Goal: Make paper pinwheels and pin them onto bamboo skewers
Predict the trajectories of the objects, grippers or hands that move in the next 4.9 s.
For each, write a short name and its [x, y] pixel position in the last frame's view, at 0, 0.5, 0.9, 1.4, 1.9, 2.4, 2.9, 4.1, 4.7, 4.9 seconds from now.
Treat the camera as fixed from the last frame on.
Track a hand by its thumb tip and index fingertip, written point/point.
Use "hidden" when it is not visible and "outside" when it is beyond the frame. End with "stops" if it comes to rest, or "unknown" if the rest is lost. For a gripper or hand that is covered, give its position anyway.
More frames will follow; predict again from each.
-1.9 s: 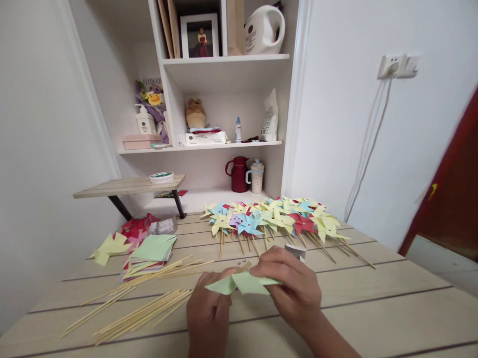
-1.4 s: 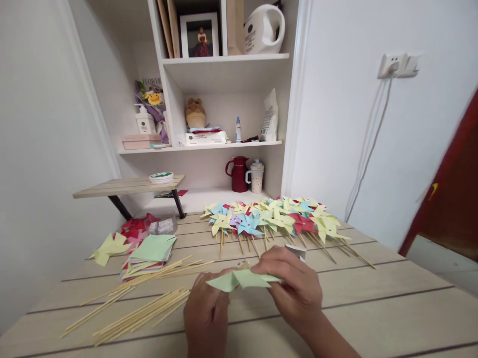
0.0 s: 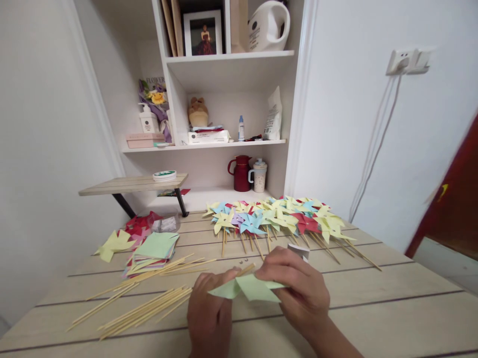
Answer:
green paper pinwheel on a skewer: [245, 287] [244, 289] [244, 288] [244, 289] [244, 290] [245, 289] [248, 287] [249, 279] [238, 261] [253, 263]
left hand: [224, 286]/[238, 273] [225, 291]/[239, 275] [224, 288]/[237, 274] [225, 289]/[240, 273] [224, 287]/[238, 275] [225, 291]/[238, 274] [224, 295]/[237, 284] [227, 294]/[239, 297] [221, 276]/[229, 274] [225, 277]/[230, 271]
right hand: [265, 275]/[256, 276] [266, 276]/[256, 277] [266, 275]/[256, 277] [266, 276]/[256, 279] [266, 277]/[257, 280] [266, 276]/[257, 279] [266, 272]/[257, 275] [260, 275]/[255, 274] [257, 264]/[257, 234] [277, 247]/[274, 225]

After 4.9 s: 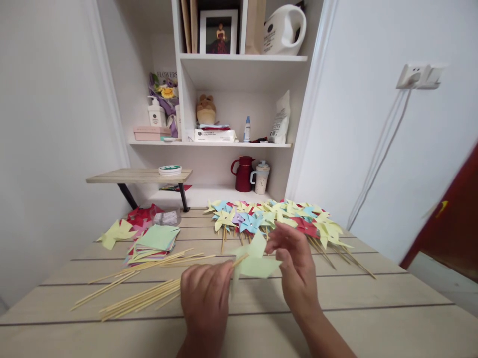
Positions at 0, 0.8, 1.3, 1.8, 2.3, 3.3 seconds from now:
green paper pinwheel on a skewer: [254, 260] [215, 236] [208, 235] [212, 239] [212, 236] [207, 235]
left hand: [225, 270]/[231, 266] [218, 252]/[218, 250] [215, 251]/[213, 250] [220, 253]/[219, 256] [217, 252]/[222, 259] [219, 256]/[221, 262]
right hand: [278, 246]/[276, 225] [239, 255]/[241, 261] [214, 295]/[212, 287] [213, 291]/[219, 296] [213, 291]/[222, 294] [227, 261]/[221, 284]

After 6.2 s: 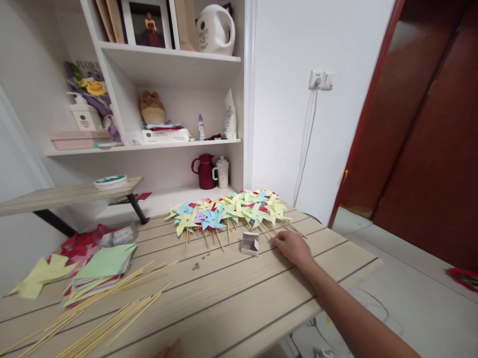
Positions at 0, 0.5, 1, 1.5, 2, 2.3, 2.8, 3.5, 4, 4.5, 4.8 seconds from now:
green paper square with slits: [108, 262] [108, 262] [108, 262] [108, 262] [108, 262] [108, 262] [108, 262] [108, 262] [109, 266] [105, 269] [102, 273]
a few bamboo skewers: [67, 316] [67, 316] [67, 316] [67, 316] [58, 330] [74, 327] [70, 334] [67, 331] stops
right hand: [274, 241]/[276, 248] [271, 240]/[275, 239] [280, 234]/[280, 229] [266, 265]/[260, 261] [263, 269]/[255, 266] [259, 274]/[252, 270] [260, 275]/[252, 270] [256, 275]/[250, 274] stops

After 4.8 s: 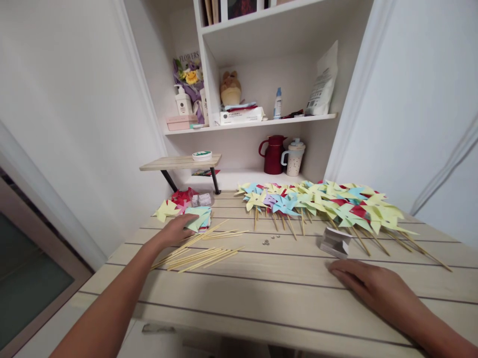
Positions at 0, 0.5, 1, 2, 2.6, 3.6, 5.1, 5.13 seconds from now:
green paper square with slits: [196, 218] [187, 215] [251, 189] [273, 213] [280, 218] [273, 223] [267, 219] [267, 219]
left hand: [194, 232]/[198, 218] [187, 217]/[191, 217] [242, 210]/[251, 204] [272, 230]/[282, 225] [231, 208]/[235, 203] [241, 210]/[265, 212] [250, 214]/[251, 218] [251, 214]/[252, 218]
right hand: [337, 273]/[330, 272] [339, 273]/[330, 271] [289, 208]/[270, 213] [284, 213]/[285, 214] [287, 213]/[280, 211] [285, 215]/[279, 214] [292, 208]/[277, 214] [292, 208]/[277, 215]

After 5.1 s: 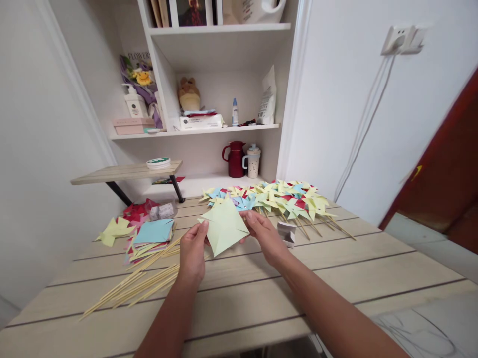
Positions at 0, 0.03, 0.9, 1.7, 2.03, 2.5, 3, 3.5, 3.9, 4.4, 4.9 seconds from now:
green paper square with slits: [223, 227] [223, 227] [231, 235] [240, 217] [226, 222] [210, 219] [216, 225] [218, 227] [219, 228] [222, 223] [225, 224]
left hand: [210, 223]/[212, 226] [211, 223]/[213, 227] [219, 227]/[221, 233] [227, 231]/[230, 217] [222, 226]/[223, 216] [212, 225]/[211, 212] [209, 222]/[218, 212] [210, 222]/[224, 212] [211, 223]/[225, 212] [214, 223]/[226, 210] [229, 237]/[228, 214]
right hand: [246, 212]/[235, 219] [246, 212]/[235, 220] [234, 230]/[231, 224] [248, 213]/[250, 211] [237, 222]/[239, 222] [236, 231]/[233, 226] [233, 236]/[227, 231] [228, 246]/[218, 239] [229, 242]/[221, 237] [228, 236]/[228, 241] [230, 235]/[234, 236]

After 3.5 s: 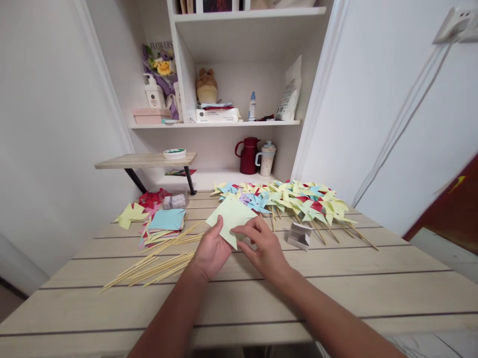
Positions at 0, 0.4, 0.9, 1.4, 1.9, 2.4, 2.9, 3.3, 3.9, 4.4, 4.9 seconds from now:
green paper square with slits: [232, 220] [233, 221] [236, 216] [240, 218] [237, 216] [240, 216] [242, 217] [243, 216] [260, 222] [256, 226] [255, 228]
left hand: [225, 214]/[238, 206] [226, 215]/[239, 206] [229, 215]/[240, 204] [243, 231]/[243, 208] [238, 224]/[240, 209] [241, 223]/[249, 214] [254, 231]/[258, 236] [253, 229]/[259, 238] [251, 233]/[250, 229] [244, 230]/[247, 220] [246, 229]/[245, 229]
right hand: [241, 240]/[232, 232] [242, 236]/[235, 230] [242, 230]/[242, 235] [244, 229]/[247, 231] [244, 230]/[247, 223] [247, 227]/[247, 230] [249, 223]/[250, 229] [259, 216]/[257, 221] [262, 215]/[258, 215] [257, 218]/[252, 216] [256, 219]/[251, 219]

